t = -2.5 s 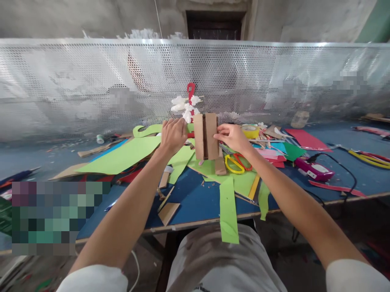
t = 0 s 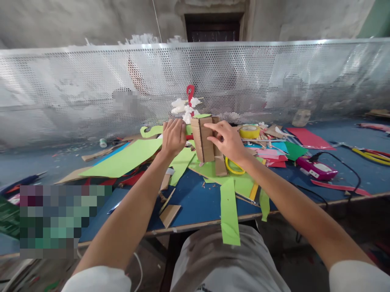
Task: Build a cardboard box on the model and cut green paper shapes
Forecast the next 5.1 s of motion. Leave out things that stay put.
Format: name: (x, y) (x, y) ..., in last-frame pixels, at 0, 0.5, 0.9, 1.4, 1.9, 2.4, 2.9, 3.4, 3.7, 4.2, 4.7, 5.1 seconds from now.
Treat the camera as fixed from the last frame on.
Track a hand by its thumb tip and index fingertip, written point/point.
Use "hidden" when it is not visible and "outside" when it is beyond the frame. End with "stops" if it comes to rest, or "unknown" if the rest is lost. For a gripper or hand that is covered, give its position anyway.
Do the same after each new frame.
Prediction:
cardboard model with green paper and box end: (200, 140) (200, 140) (199, 135) (199, 134) (208, 131) (214, 129) (216, 130) (215, 132) (206, 134) (203, 140) stops
left hand: (184, 124)/(186, 130) (185, 124)/(187, 131) (183, 123)/(185, 131) (181, 124)/(183, 131) (194, 122)/(191, 126) (201, 124)/(197, 125) (205, 125)/(201, 128) (201, 123)/(197, 126) (190, 126)/(188, 125) (188, 134)/(188, 128) (193, 145)/(190, 136) (193, 144)/(196, 134)
right hand: (209, 137)/(202, 127) (209, 137)/(202, 129) (206, 141)/(202, 131) (206, 147)/(202, 131) (209, 137)/(217, 128) (215, 127)/(229, 129) (219, 122)/(234, 129) (217, 125)/(228, 127) (210, 140)/(217, 134) (208, 146)/(212, 139) (208, 147)/(211, 144) (209, 146)/(212, 143)

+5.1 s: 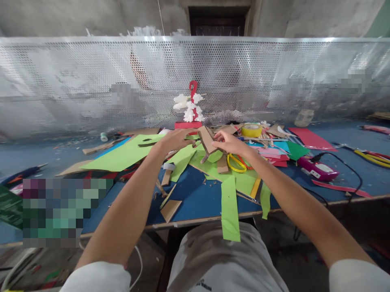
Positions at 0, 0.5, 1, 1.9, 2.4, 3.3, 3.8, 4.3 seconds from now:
cardboard model with green paper and box end: (207, 140) (207, 139) (207, 138) (212, 128) (215, 131) (218, 126) (207, 121) (202, 121)
left hand: (195, 141)/(198, 130) (195, 140)/(199, 128) (194, 139)/(195, 127) (197, 131)/(195, 125) (195, 132)/(196, 127) (204, 138)/(202, 135) (197, 133)/(194, 133) (193, 133)/(191, 132)
right hand: (211, 143)/(214, 140) (211, 144)/(214, 140) (213, 137)/(217, 137) (228, 128)/(227, 127) (230, 123)/(230, 121) (225, 123)/(231, 119) (230, 129)/(235, 129) (236, 143)/(240, 144)

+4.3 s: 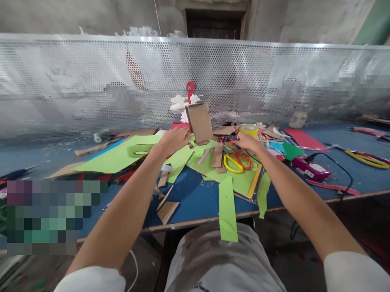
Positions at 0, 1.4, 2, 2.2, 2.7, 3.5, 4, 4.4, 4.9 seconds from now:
cardboard model with green paper and box end: (199, 122) (207, 129) (208, 129) (208, 129) (208, 129) (207, 130) (207, 131) (206, 130) (209, 132)
blue hot glue gun: (234, 140) (231, 116) (229, 116) (230, 116) (230, 116) (232, 116) (233, 116) (233, 115) (230, 117)
left hand: (190, 134)/(187, 133) (197, 138)/(193, 137) (199, 139)/(195, 136) (199, 138)/(194, 136) (199, 139)/(194, 137) (198, 140)/(194, 138) stops
right hand: (233, 144)/(236, 145) (224, 119)/(225, 124) (222, 120)/(226, 121) (223, 119)/(227, 121) (223, 120)/(225, 121) (225, 119)/(228, 122) (225, 119)/(227, 122) (226, 118)/(228, 122) (223, 120)/(224, 121)

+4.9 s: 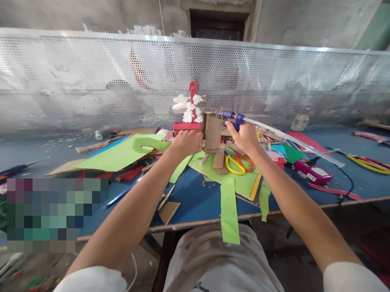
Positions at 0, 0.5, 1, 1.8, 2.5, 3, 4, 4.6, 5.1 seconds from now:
cardboard model with green paper and box end: (211, 132) (208, 131) (202, 127) (195, 125) (195, 126) (194, 126) (195, 126) (199, 128) (208, 131)
blue hot glue gun: (235, 118) (238, 117) (236, 120) (222, 135) (223, 135) (226, 133) (226, 133) (227, 129) (240, 114)
left hand: (203, 141)/(197, 140) (200, 140)/(195, 138) (194, 136)/(190, 137) (190, 135)/(187, 137) (189, 135)/(186, 138) (189, 135)/(185, 137) (189, 135)/(185, 138) (193, 137)/(190, 137) (199, 140)/(195, 140)
right hand: (226, 121)/(227, 122) (230, 119)/(231, 122) (227, 124)/(232, 133) (215, 140)/(219, 144) (216, 139)/(221, 144) (219, 138)/(223, 142) (219, 137)/(222, 141) (219, 133)/(224, 140) (243, 112)/(232, 125)

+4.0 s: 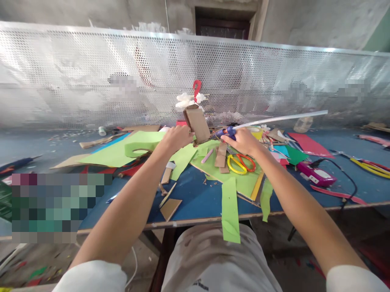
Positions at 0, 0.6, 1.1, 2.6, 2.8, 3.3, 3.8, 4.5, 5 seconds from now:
cardboard model with green paper and box end: (197, 124) (201, 126) (210, 130) (202, 121) (203, 122) (202, 122) (201, 122) (209, 125) (212, 126)
blue hot glue gun: (229, 132) (230, 129) (244, 114) (245, 136) (244, 143) hidden hidden hidden hidden
brown cardboard strip: (221, 156) (221, 156) (221, 156) (221, 156) (221, 156) (221, 156) (224, 154) (222, 128) (221, 130)
left hand: (192, 133)/(188, 136) (195, 136)/(192, 136) (201, 139)/(198, 139) (195, 132)/(192, 133) (195, 133)/(192, 134) (195, 132)/(190, 134) (194, 133)/(190, 133) (204, 136)/(200, 136) (208, 138)/(204, 137)
right hand: (222, 137)/(224, 140) (222, 132)/(226, 139) (247, 111)/(235, 124) (239, 143)/(248, 145) (241, 147)/(248, 149) (219, 148)/(227, 145) (221, 151)/(224, 144) (222, 127)/(225, 128) (220, 130)/(225, 131)

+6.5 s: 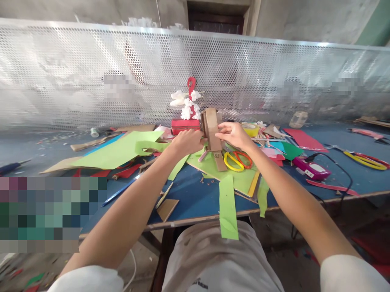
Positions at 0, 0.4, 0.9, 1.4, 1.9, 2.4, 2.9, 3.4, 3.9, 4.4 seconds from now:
left hand: (203, 140)/(201, 140) (203, 140)/(199, 140) (204, 138)/(200, 138) (206, 137)/(202, 136) (207, 137)/(202, 135) (202, 138)/(200, 139) (202, 139)/(199, 141) (201, 139)/(199, 141) (202, 134)/(199, 132) (202, 136)/(199, 136)
right hand: (214, 135)/(216, 129) (214, 137)/(216, 132) (215, 135)/(216, 121) (216, 133)/(212, 116) (214, 133)/(213, 115) (213, 142)/(208, 123) (213, 141)/(208, 125) (213, 142)/(207, 126) (214, 136)/(209, 120) (216, 131)/(212, 118)

